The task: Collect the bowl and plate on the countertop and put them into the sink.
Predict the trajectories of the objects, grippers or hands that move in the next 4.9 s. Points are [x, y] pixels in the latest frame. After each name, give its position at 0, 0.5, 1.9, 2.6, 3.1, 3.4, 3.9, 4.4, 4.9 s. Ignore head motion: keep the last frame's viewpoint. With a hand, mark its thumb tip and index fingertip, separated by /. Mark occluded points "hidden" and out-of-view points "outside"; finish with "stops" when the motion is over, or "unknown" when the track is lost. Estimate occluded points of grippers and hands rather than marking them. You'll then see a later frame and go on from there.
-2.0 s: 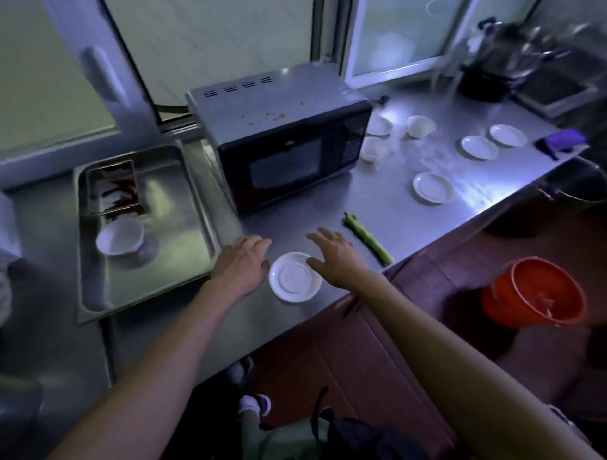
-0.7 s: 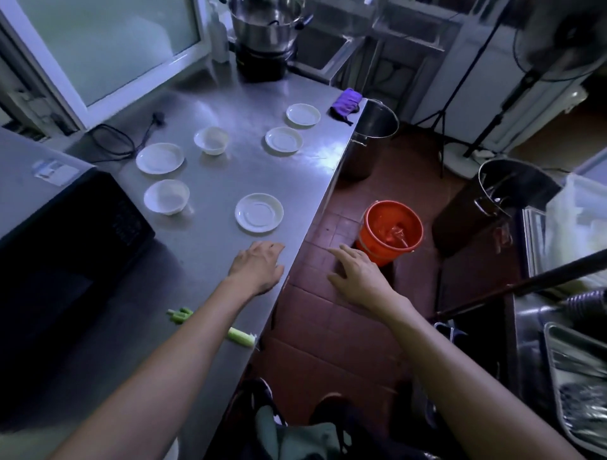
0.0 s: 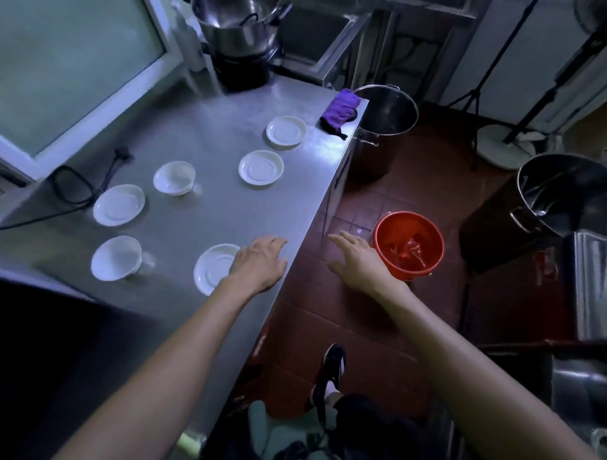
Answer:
small white bowl: [117, 259] [117, 259] [117, 259] [118, 257] [129, 256] [135, 257] [176, 286] [198, 383] outside
small white bowl: [175, 178] [175, 178] [175, 178] [151, 198] [168, 201] [181, 200] [198, 215] [189, 289] outside
left hand: [284, 256]/[284, 238] [273, 224]/[268, 212] [153, 231]/[141, 229] [142, 244]/[103, 243] [152, 244]/[116, 241] [161, 245]/[122, 240] [201, 266]/[156, 269] [216, 343]/[164, 378] outside
right hand: [330, 262]/[332, 232] [313, 219]/[310, 198] [174, 196]/[148, 174] [156, 215]/[130, 196] [169, 221]/[147, 197] [181, 221]/[157, 198] [205, 237]/[173, 219] [208, 310]/[158, 306] outside

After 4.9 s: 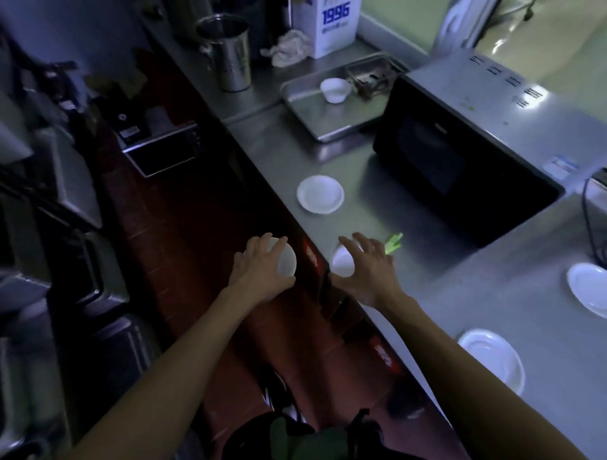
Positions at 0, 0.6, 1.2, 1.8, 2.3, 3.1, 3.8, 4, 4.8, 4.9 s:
small white bowl: [272, 261] [185, 219] [184, 159] [258, 100] [301, 77] [336, 72] [338, 82] [338, 81] hidden hidden
small white bowl: [354, 262] [265, 209] [250, 144] [314, 114] [342, 107] [341, 97] [349, 101] [351, 98] [339, 81] [340, 86]
left hand: [295, 278]/[282, 234] [208, 232]/[194, 193] [206, 171]/[194, 142] [270, 116]/[269, 89] [306, 94]/[316, 72] [338, 91]/[351, 74] [338, 101]/[354, 86] [338, 100]/[353, 86] [314, 70]/[322, 68] [315, 71]/[323, 69]
right hand: [330, 279]/[343, 236] [247, 231]/[256, 191] [234, 159]/[242, 129] [296, 123]/[311, 99] [321, 108]/[344, 91] [323, 92]/[349, 85] [333, 95]/[357, 91] [336, 92]/[360, 87] [320, 77]/[341, 70] [321, 83]/[341, 75]

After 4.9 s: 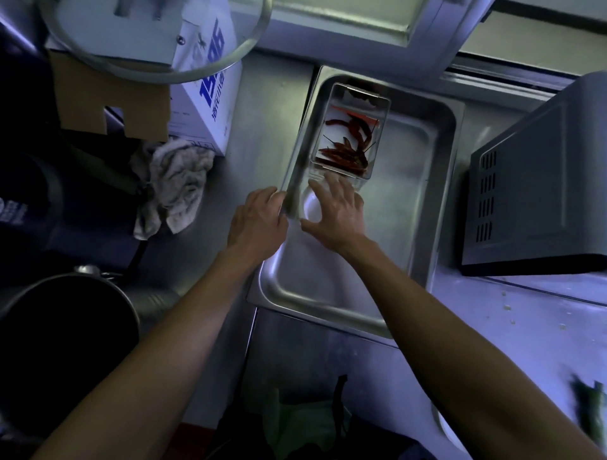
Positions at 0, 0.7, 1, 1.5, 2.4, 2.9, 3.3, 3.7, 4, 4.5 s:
small white plate: [458, 424] [458, 424] [458, 424] [458, 424] [458, 424] [474, 399] [506, 403] outside outside outside
left hand: [278, 216]/[280, 195] [296, 226]/[299, 205] [347, 267]/[356, 240] [451, 400]/[466, 365] outside/[503, 434] [480, 451]/[522, 403] outside/[553, 403] outside outside outside
right hand: [300, 222]/[313, 182] [325, 238]/[338, 203] [387, 292]/[404, 258] [485, 437]/[508, 406] outside outside/[545, 457] outside/[591, 453] outside outside outside

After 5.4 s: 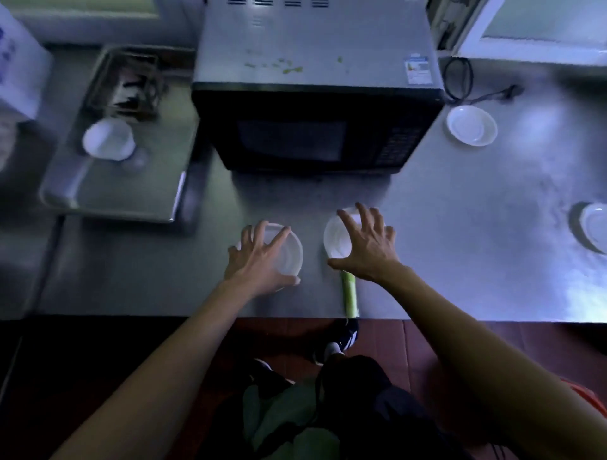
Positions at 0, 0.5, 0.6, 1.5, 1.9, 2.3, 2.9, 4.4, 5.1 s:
small white plate: [269, 256] [122, 306] [109, 308] [102, 203] [127, 185] [146, 181] [157, 182] hidden hidden
small white plate: [355, 238] [216, 253] [200, 254] [177, 183] [191, 182] [198, 186] [184, 178] [153, 182] [153, 182]
left hand: [300, 283]/[287, 228] [158, 325]/[129, 272] [145, 326]/[112, 275] [129, 219]/[108, 175] [151, 204]/[135, 159] [162, 197]/[155, 156] [165, 193]/[162, 162] [88, 192]/[97, 173] [174, 250]/[187, 218]
right hand: [329, 264]/[342, 211] [193, 291]/[192, 228] [176, 293]/[171, 229] [155, 216]/[160, 161] [165, 209]/[179, 159] [165, 206]/[191, 164] [145, 190]/[182, 154] [128, 190]/[145, 160] [202, 268]/[226, 236]

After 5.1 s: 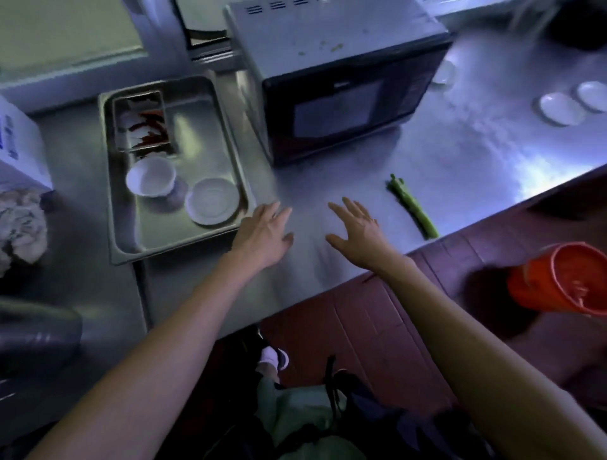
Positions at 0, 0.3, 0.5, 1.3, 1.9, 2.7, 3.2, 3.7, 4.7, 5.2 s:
small white plate: [562, 109] [562, 109] [562, 109] [562, 109] [562, 109] [562, 109] [562, 109] [562, 109] [553, 113] [533, 133]
small white plate: [594, 96] [594, 96] [594, 96] [594, 96] [594, 96] [594, 96] [594, 96] [594, 96] [589, 95] [566, 103]
left hand: [292, 232]/[286, 205] [402, 255]/[402, 222] [454, 266]/[455, 236] [522, 215]/[520, 200] [593, 196]/[592, 182] outside [600, 114]/[593, 106] [575, 110]/[564, 99] [583, 121]/[557, 96] [564, 136]/[532, 111]
right hand: [328, 235]/[333, 201] [444, 275]/[456, 238] [505, 296]/[523, 262] [567, 244]/[587, 220] outside outside outside [606, 107]/[604, 91] [586, 107]/[575, 82] [570, 121]/[550, 91]

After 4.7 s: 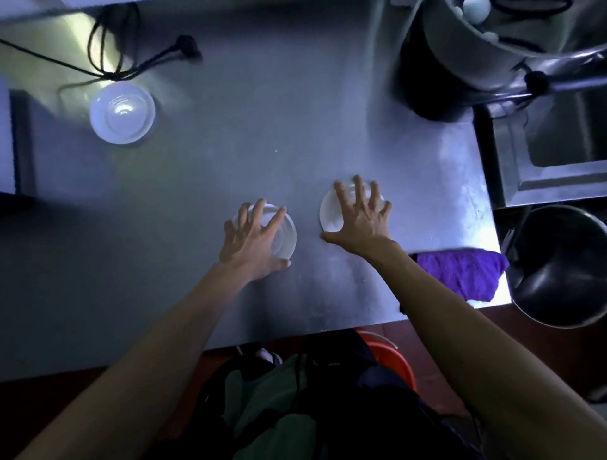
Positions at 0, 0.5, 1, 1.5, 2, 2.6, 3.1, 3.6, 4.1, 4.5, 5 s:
small white plate: [264, 235] [164, 278] [23, 407] outside outside outside outside outside outside outside outside
small white plate: [352, 212] [251, 237] [97, 342] outside outside outside outside outside outside outside outside
left hand: [290, 265]/[282, 209] [200, 298]/[166, 246] [58, 420]/[2, 380] outside outside outside outside outside outside outside outside
right hand: [322, 237]/[339, 184] [230, 274]/[225, 213] [90, 386]/[53, 329] outside outside outside outside outside outside outside outside

